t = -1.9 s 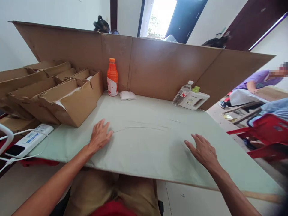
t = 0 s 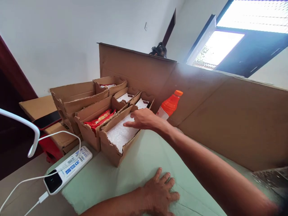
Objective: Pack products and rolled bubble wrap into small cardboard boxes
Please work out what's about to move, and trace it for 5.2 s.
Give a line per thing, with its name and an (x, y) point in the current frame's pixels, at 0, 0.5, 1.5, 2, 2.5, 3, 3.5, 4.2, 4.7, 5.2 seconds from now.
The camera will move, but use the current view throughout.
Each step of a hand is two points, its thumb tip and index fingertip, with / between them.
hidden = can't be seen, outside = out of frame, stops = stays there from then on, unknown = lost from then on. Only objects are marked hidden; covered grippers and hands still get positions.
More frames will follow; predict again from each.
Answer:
flat bubble wrap sheet: (122, 132) (175, 111) (171, 132) stops
small rolled bubble wrap: (142, 104) (142, 104) (142, 102) (142, 101) (160, 111) (179, 122) hidden hidden (179, 124) (179, 124)
curled bubble wrap piece: (125, 98) (125, 98) (125, 98) (125, 98) (125, 98) (125, 98) (125, 98) (159, 107) (190, 116) hidden
left hand: outside/(177, 196) (161, 176)/(166, 176) (163, 179)/(165, 177) (162, 177)/(164, 176) (161, 176)/(165, 176) (160, 176)/(165, 177) (162, 177)/(164, 177) (162, 177)/(163, 176) (160, 176)/(165, 178) (161, 177)/(165, 178)
right hand: (128, 126)/(133, 121) (189, 110)/(188, 115) (139, 108)/(135, 109) (140, 113)/(139, 115) (141, 109)/(138, 110) (186, 127)/(184, 127) (144, 97)/(140, 96) (121, 101)/(119, 102) (195, 124)/(193, 124) unknown

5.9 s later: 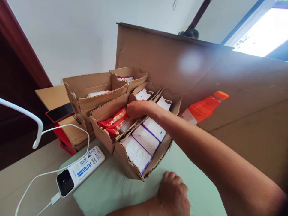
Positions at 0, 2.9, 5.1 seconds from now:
long bubble wrap strip: (99, 94) (153, 71) hidden
rolled bubble wrap: (126, 79) hidden (162, 54)
left hand: (186, 202)/(185, 198) (183, 195)/(187, 198) (186, 196)/(187, 195)
right hand: (132, 123)/(132, 119) (174, 86)/(165, 78) (166, 71)/(163, 66)

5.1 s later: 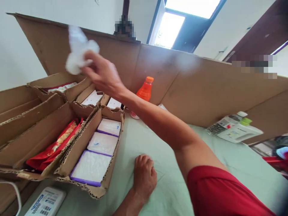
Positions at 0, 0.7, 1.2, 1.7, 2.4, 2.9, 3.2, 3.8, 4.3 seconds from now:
cardboard box of purple tissue packs: (97, 151) (97, 151) (97, 151) (178, 171) (177, 161) (175, 144) (175, 144) (179, 146) (180, 145)
long bubble wrap strip: hidden (163, 113) (163, 113) (163, 113) (163, 113) (163, 113) (168, 115) (233, 182) outside
rolled bubble wrap: (80, 51) (148, 112) stops
left hand: (154, 167)/(155, 165) (151, 169)/(156, 167) (150, 170)/(155, 167) outside (167, 172)/(151, 156) (161, 156)/(151, 147) (160, 156)/(150, 147) (167, 162)/(149, 146) outside/(180, 203)
right hand: (86, 69)/(84, 64) (152, 118)/(148, 115) (129, 128)/(117, 121) (201, 175)/(193, 173) (203, 186)/(190, 162) (187, 123)/(181, 118) (170, 109)/(174, 111) (255, 215)/(246, 212) outside

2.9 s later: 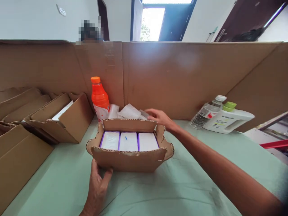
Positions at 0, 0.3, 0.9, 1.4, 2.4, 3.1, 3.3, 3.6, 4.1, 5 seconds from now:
cardboard box of purple tissue packs: (130, 147) (129, 147) (121, 151) (122, 150) (149, 176) hidden hidden hidden hidden hidden
long bubble wrap strip: (130, 112) (133, 113) (199, 186) outside outside outside outside outside outside outside
left hand: (110, 165)/(104, 155) (110, 165)/(104, 155) (107, 173)/(93, 155) outside (117, 181)/(107, 155) outside/(95, 212) outside outside outside/(106, 213) outside
right hand: (146, 119)/(141, 115) (126, 107)/(132, 108) outside unknown

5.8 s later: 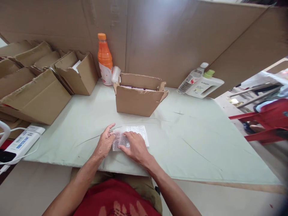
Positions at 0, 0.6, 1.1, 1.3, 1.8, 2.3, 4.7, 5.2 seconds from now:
small cardboard box with white product carton: (76, 73) (76, 73) (76, 73) (76, 73) (76, 73) (76, 73) (76, 73) (83, 71)
long bubble wrap strip: (130, 137) (131, 138) (146, 86) (144, 81) (143, 88) (142, 86) hidden hidden
left hand: (117, 136)/(115, 124) (118, 136)/(116, 124) (123, 81)/(125, 66) (129, 75)/(134, 73) (131, 81)/(131, 81) (121, 72)/(122, 73) (146, 134)/(150, 128) (84, 70)/(77, 54)
right hand: (123, 142)/(125, 136) (142, 133)/(143, 126) (162, 88)/(163, 82) (156, 80)/(156, 79) (156, 85)/(158, 84) (178, 83)/(175, 88) (183, 132)/(185, 127) unknown

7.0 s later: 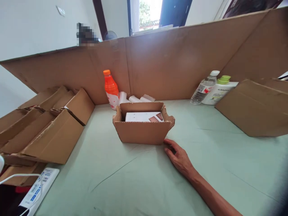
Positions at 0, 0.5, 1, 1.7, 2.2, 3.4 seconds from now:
small cardboard box with white product carton: (143, 124) (140, 125) (137, 129) (134, 126) (126, 121) (134, 119)
curled bubble wrap piece: (147, 98) (147, 98) (154, 108) (169, 132) (162, 121) (162, 138)
right hand: (166, 148)/(162, 140) (160, 143)/(159, 130) unknown

